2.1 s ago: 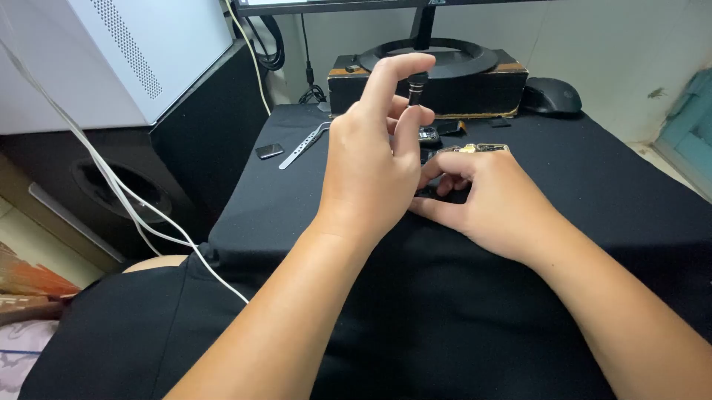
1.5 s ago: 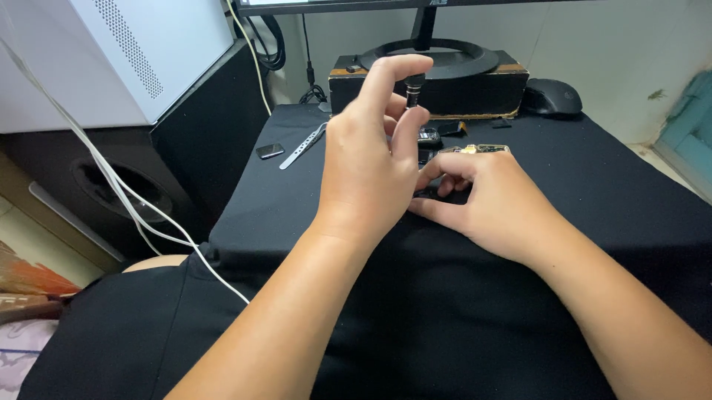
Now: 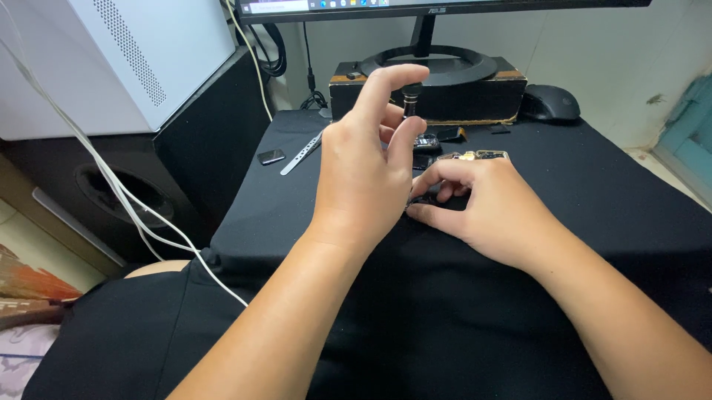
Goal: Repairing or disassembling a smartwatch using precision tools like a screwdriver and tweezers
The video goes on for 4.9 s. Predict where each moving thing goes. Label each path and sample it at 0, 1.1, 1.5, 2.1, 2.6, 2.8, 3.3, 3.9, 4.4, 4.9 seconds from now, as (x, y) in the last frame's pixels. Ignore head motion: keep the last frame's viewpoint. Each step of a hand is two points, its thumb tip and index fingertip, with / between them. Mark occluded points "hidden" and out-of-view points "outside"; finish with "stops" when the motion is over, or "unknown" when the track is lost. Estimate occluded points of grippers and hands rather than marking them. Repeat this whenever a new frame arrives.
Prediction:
black precision screwdriver: (408, 131) (409, 133) (408, 133) (405, 134) (405, 135) (405, 135) (407, 134) (413, 135) (427, 130) (313, 148)
dark smartwatch case with loose flex cable: (415, 199) (412, 201) (411, 201) (410, 200) (410, 200) (408, 200) (410, 199) (414, 200) (420, 201) (393, 200)
left hand: (411, 126)/(425, 78) (410, 126)/(426, 81) (408, 123)/(424, 80) (412, 126)/(424, 85) (412, 129)/(421, 84) (405, 129)/(420, 82) (411, 138)/(424, 83) (413, 142)/(431, 84) (429, 134)/(454, 73) (317, 122)/(286, 73)
right hand: (408, 215)/(412, 203) (409, 214)/(413, 205) (410, 215)/(412, 204) (411, 214)/(413, 204) (411, 213)/(413, 204) (410, 214)/(412, 204) (410, 214)/(411, 204) (409, 215)/(413, 204) (412, 216)/(411, 201) (408, 218)/(391, 202)

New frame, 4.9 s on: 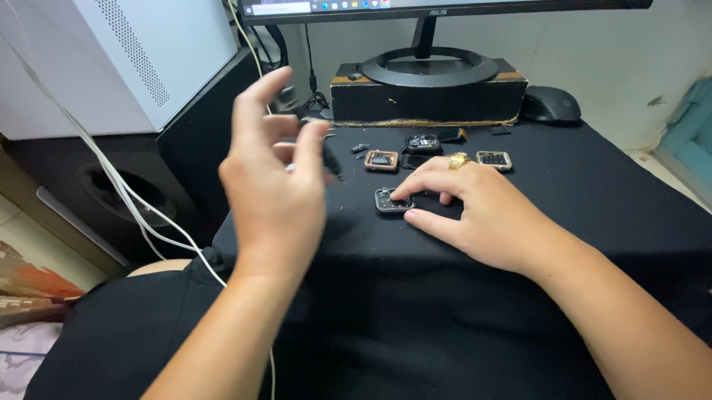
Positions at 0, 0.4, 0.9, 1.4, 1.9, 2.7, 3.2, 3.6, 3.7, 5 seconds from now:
black precision screwdriver: (315, 148) (275, 165) (299, 159) (369, 135) (376, 142) (379, 143) (379, 143) (379, 144) (379, 144) (355, 140)
left hand: (318, 123)/(289, 74) (273, 149)/(243, 111) (294, 141)/(270, 105) (352, 116)/(333, 85) (364, 126)/(346, 95) (367, 127)/(348, 97) (368, 127)/(349, 97) (369, 128)/(352, 95) (369, 128)/(354, 93) (337, 122)/(313, 97)
right hand: (408, 218)/(391, 202) (411, 217)/(402, 206) (424, 190)/(414, 183) (421, 188)/(418, 179) (421, 193)/(420, 191) (423, 190)/(426, 195) (424, 189)/(427, 196) (424, 190)/(426, 197) (423, 190)/(425, 198) (411, 219)/(405, 199)

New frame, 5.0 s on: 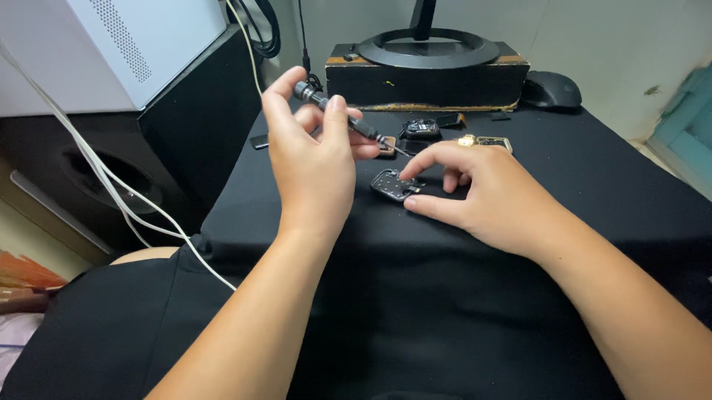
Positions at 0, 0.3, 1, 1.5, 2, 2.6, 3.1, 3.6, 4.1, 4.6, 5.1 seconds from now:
black precision screwdriver: (353, 122) (346, 122) (333, 121) (335, 121) (337, 121) (370, 131) (372, 132) (381, 132) (388, 128) (392, 124) (395, 125)
dark smartwatch case with loose flex cable: (395, 186) (394, 185) (394, 187) (396, 186) (403, 197) (411, 190) stops
left hand: (334, 103)/(307, 75) (326, 102)/(301, 79) (316, 103)/(289, 85) (317, 103)/(287, 79) (320, 102)/(289, 73) (367, 113)/(343, 57) (370, 121)/(355, 61) (384, 117)/(376, 61) (386, 114)/(389, 55) (399, 105)/(399, 61) (400, 102)/(406, 56)
right hand: (409, 207)/(404, 185) (434, 179)/(419, 162) (428, 178)/(414, 186) (407, 213)/(402, 168) (405, 217)/(410, 195) (407, 211)/(425, 200) stops

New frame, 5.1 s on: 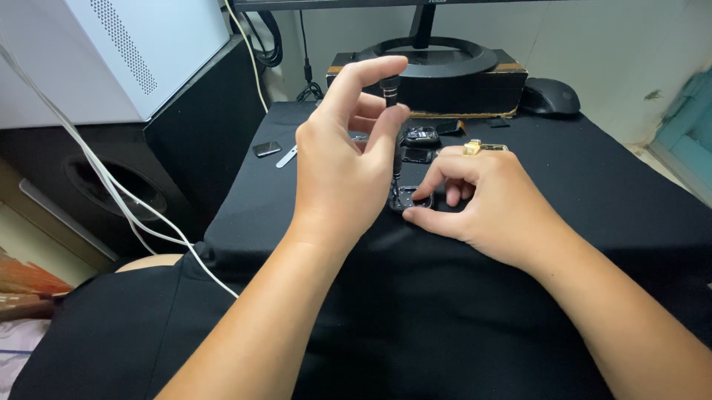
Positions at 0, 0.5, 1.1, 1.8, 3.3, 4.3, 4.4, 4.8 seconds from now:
right hand: (405, 219)/(421, 211) (404, 219)/(421, 211) (406, 219)/(420, 210) (404, 217)/(417, 207) (405, 215)/(408, 202) stops

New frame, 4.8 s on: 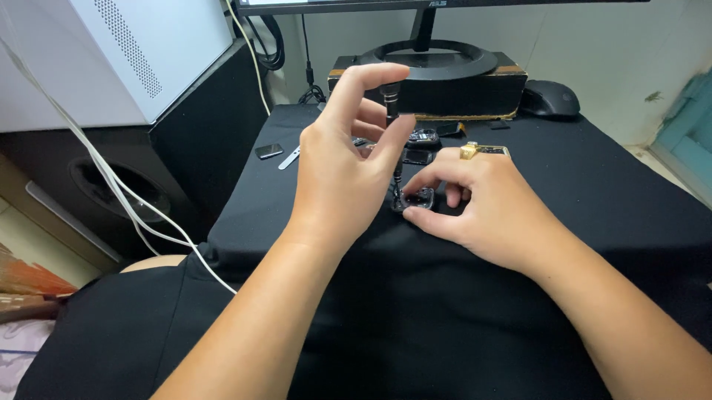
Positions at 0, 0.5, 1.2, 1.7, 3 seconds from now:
left hand: (406, 121)/(407, 80) (380, 125)/(388, 75) (380, 123)/(401, 74) (395, 122)/(397, 80) (391, 120)/(383, 66)

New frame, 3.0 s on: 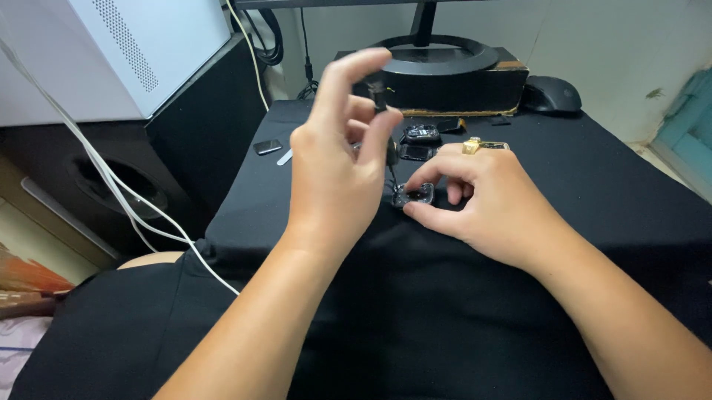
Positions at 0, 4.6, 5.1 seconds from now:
black precision screwdriver: (386, 132) (360, 129) (332, 142)
left hand: (391, 115)/(382, 59) (370, 142)/(392, 141) (326, 138)/(355, 108)

